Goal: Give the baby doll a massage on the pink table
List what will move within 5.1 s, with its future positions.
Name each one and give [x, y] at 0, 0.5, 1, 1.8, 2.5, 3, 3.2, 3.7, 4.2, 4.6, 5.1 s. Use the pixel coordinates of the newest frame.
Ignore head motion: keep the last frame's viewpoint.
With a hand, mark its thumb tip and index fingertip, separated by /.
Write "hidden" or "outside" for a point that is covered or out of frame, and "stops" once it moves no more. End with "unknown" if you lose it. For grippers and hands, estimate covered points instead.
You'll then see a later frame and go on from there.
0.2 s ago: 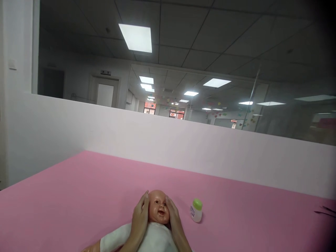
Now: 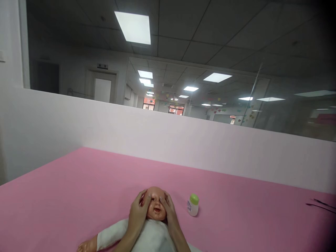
baby doll in white bodysuit: [153, 238] [152, 241] [152, 241] [152, 248] [151, 250] [150, 249] [151, 245] [151, 247] [151, 250] [151, 248] [150, 247]
left hand: [149, 194]/[149, 191] [147, 191]/[149, 193] [147, 191]/[148, 190] [152, 215]/[147, 194] [150, 213]/[145, 194] [149, 211]/[145, 194] [143, 206]/[146, 194] [113, 233]/[115, 219] [105, 232]/[105, 221] [131, 225]/[132, 215] [133, 239]/[143, 231]
right hand: [162, 195]/[160, 192] [163, 194]/[160, 191] [164, 195]/[161, 191] [166, 199]/[164, 196] [160, 214]/[165, 201] [161, 214]/[165, 201] [167, 210]/[164, 201] [195, 246]/outside outside [191, 244]/[189, 235] outside/[168, 241]

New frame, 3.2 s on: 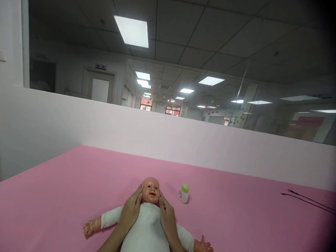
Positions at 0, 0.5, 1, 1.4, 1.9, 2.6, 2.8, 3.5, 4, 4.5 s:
left hand: [141, 193]/[143, 185] [115, 215]/[115, 206] [108, 212]/[108, 205] [131, 207]/[131, 200] [132, 217]/[141, 212] [132, 222]/[141, 222] [129, 211]/[133, 204] [130, 222]/[139, 225] [122, 202]/[121, 196] [128, 210]/[130, 201]
right hand: [161, 196]/[158, 191] [183, 224]/[187, 235] [197, 251]/[200, 245] [180, 219]/[179, 216] [167, 229]/[161, 219] [167, 240]/[159, 232] [173, 225]/[169, 214] [167, 240]/[158, 234] [184, 214]/[181, 218] [173, 224]/[169, 214]

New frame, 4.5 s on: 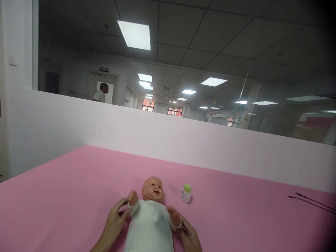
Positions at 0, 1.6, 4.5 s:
left hand: [131, 207]/[134, 199] [109, 199]/[110, 195] [164, 213]/[180, 204]

